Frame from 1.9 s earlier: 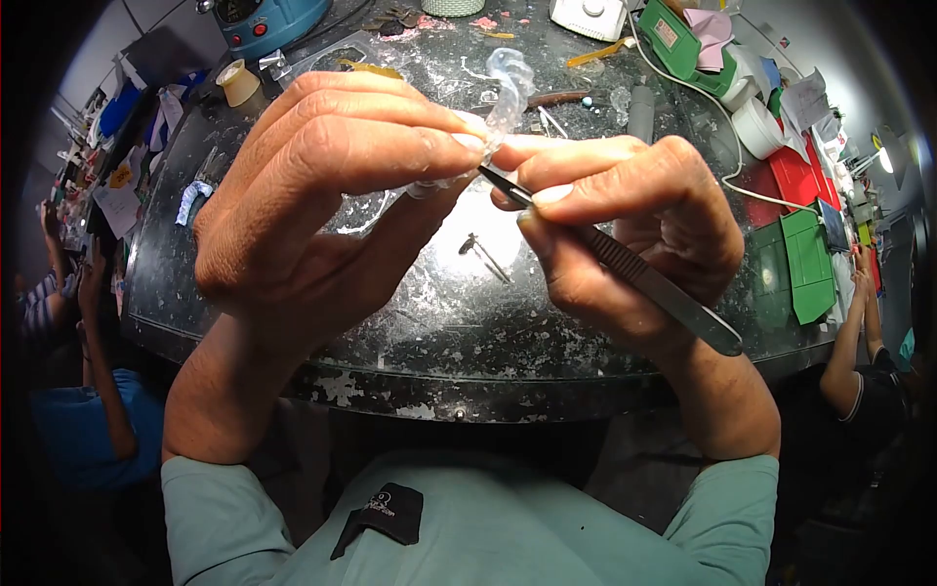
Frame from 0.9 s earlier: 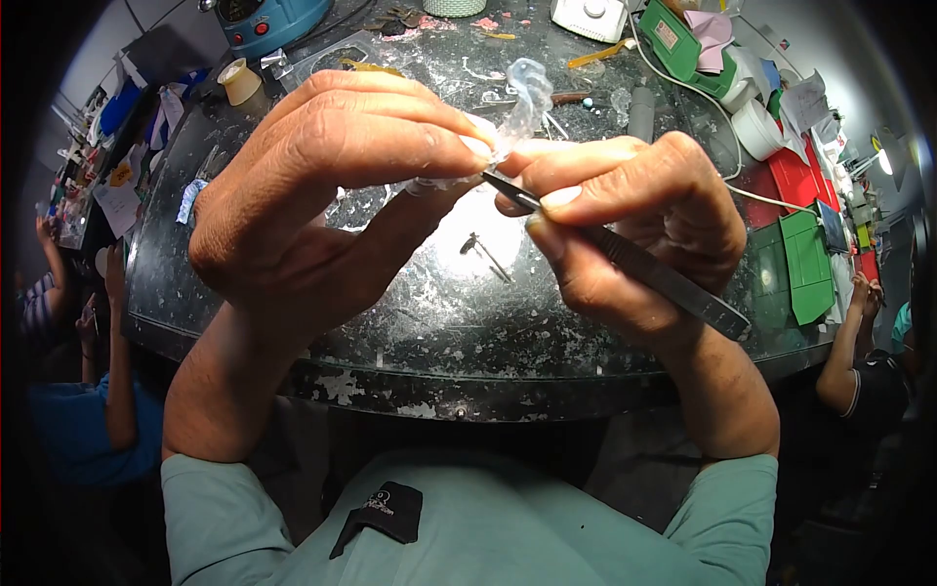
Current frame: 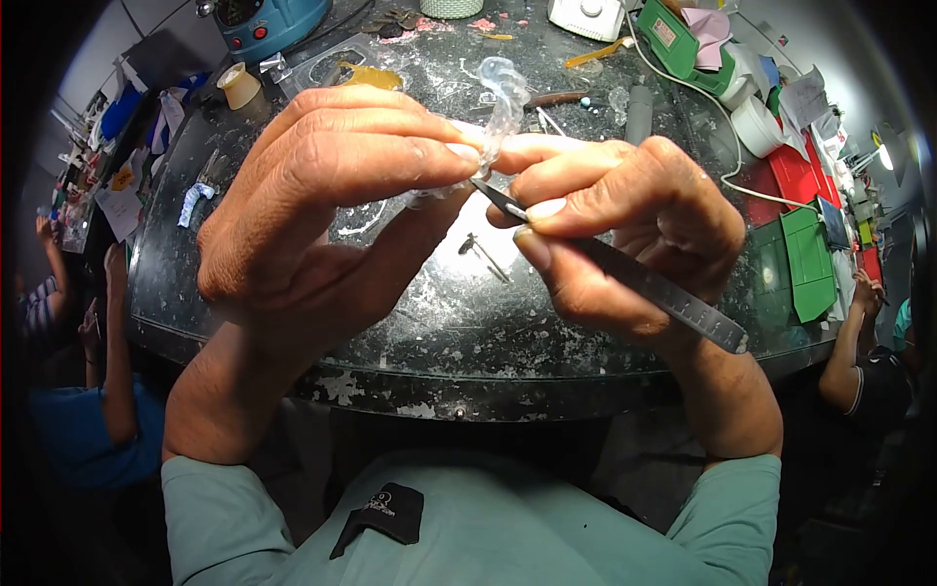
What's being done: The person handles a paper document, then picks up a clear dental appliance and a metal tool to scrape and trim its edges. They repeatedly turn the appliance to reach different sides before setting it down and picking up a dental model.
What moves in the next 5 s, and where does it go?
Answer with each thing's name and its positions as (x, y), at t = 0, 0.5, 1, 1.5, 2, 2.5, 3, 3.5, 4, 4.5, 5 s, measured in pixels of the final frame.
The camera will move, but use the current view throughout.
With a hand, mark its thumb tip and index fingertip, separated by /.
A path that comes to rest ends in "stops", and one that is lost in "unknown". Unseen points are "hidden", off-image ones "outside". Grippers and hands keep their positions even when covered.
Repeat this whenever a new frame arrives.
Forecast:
clear dental appliance: (496, 135) (494, 133) (493, 133) (480, 120) (493, 124) (498, 128) (474, 115) (488, 120) (526, 143) (473, 96) (471, 100)
metal scalpel: (612, 262) (610, 263) (608, 260) (606, 246) (620, 235) (623, 232) (616, 232) (613, 290) (656, 192) (675, 169) (601, 251)
left hand: (448, 181)/(457, 154) (445, 183)/(453, 152) (444, 177)/(453, 149) (437, 172)/(445, 141) (444, 170)/(456, 137) (449, 173)/(463, 138) (425, 158)/(435, 123) (438, 165)/(445, 125) (480, 211)/(484, 140) (437, 155)/(439, 109) (431, 148)/(455, 121)
right hand: (521, 233)/(560, 208) (520, 237)/(559, 213) (522, 232)/(558, 212) (532, 230)/(566, 195) (547, 201)/(571, 179) (551, 206)/(564, 175) (543, 201)/(563, 171) (527, 234)/(552, 184) (561, 158)/(532, 128) (658, 124)/(576, 50) (517, 218)/(556, 186)

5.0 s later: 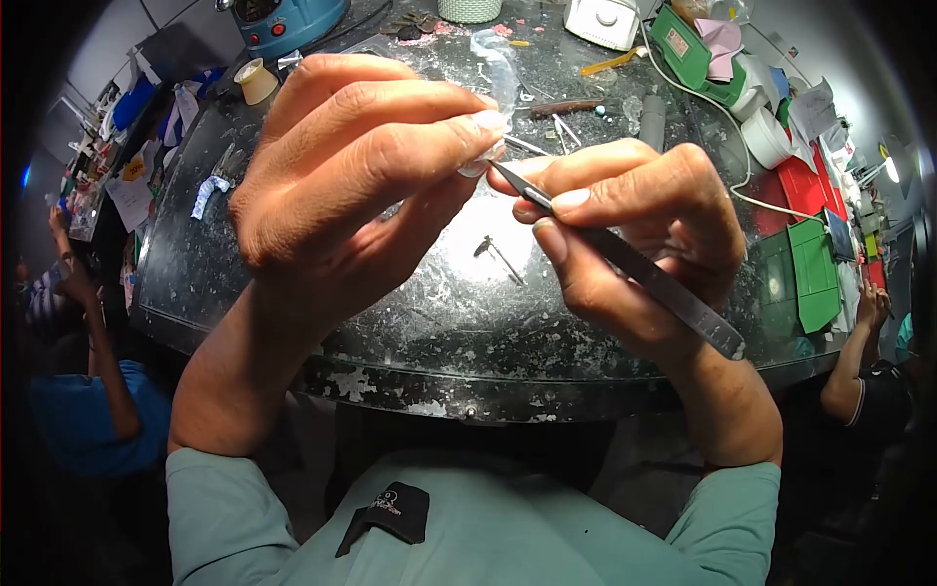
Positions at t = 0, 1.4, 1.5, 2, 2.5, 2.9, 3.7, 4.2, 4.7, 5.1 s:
clear dental appliance: (499, 105) (485, 105) (487, 105) (515, 137) (490, 117) (488, 119) (516, 136) (515, 138) (504, 139) (494, 125)
metal scalpel: (619, 255) (625, 254) (655, 233) (660, 210) (691, 174) (640, 221) (629, 235) (633, 239) (640, 230) (617, 241)
left hand: (457, 150)/(485, 125) (450, 147)/(453, 113) (460, 151)/(454, 113) (479, 169)/(471, 126) (430, 89)/(506, 63) (439, 83)/(495, 111) (479, 130)/(500, 132) (473, 141)/(495, 141) (464, 116)/(497, 136) (450, 113)/(491, 116)
right hand: (538, 221)/(580, 192) (558, 225)/(598, 196) (590, 190)/(623, 158) (551, 187)/(566, 111) (688, 155)/(619, 66) (573, 206)/(634, 162) (565, 211)/(614, 186) (570, 206)/(614, 185) (583, 194)/(625, 173) (560, 204)/(599, 170)

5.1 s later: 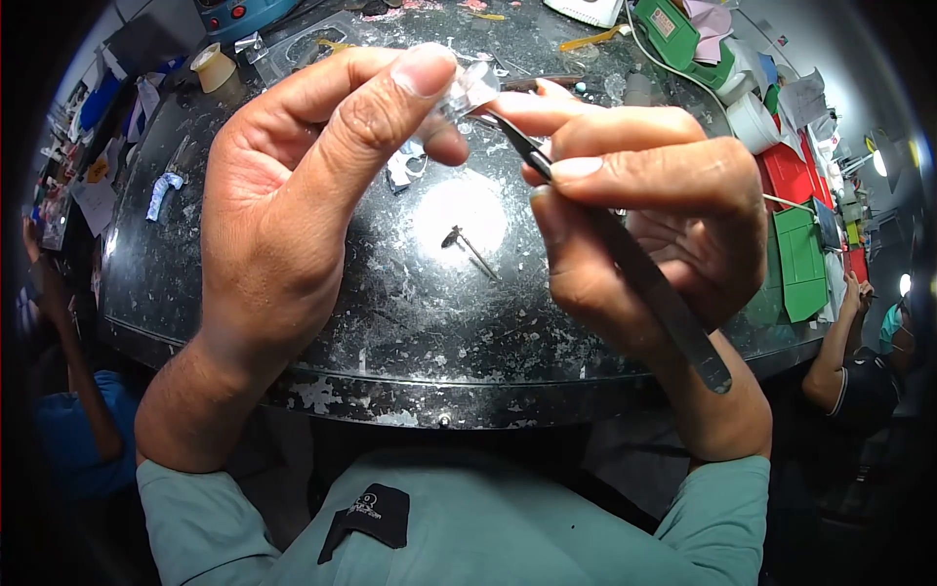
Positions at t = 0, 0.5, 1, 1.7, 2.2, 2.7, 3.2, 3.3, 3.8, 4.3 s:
clear dental appliance: (461, 97) (463, 103) (470, 117) (494, 124) (495, 114) (511, 132) (486, 70) (491, 73) (495, 86) (496, 90)
metal scalpel: (615, 242) (684, 201) (645, 180) (695, 199) (696, 200) (708, 194) (696, 187) (667, 252) (611, 268) (609, 270)
left hand: (403, 83)/(458, 87) (416, 83)/(476, 49) (358, 60)/(426, 24) (386, 65)/(451, 24) (244, 72)/(295, 146) (435, 156)/(458, 31) (423, 146)/(395, 52) (424, 152)/(391, 58) (424, 171)/(406, 82) (429, 169)/(420, 85)
right hand: (542, 193)/(596, 154) (605, 137)/(638, 75) (542, 148)/(524, 86) (565, 178)/(602, 87) (565, 163)/(603, 87) (609, 132)/(614, 67) (736, 234)/(695, 85) (614, 282)/(667, 160) (527, 236)/(607, 193) (532, 241)/(609, 197)

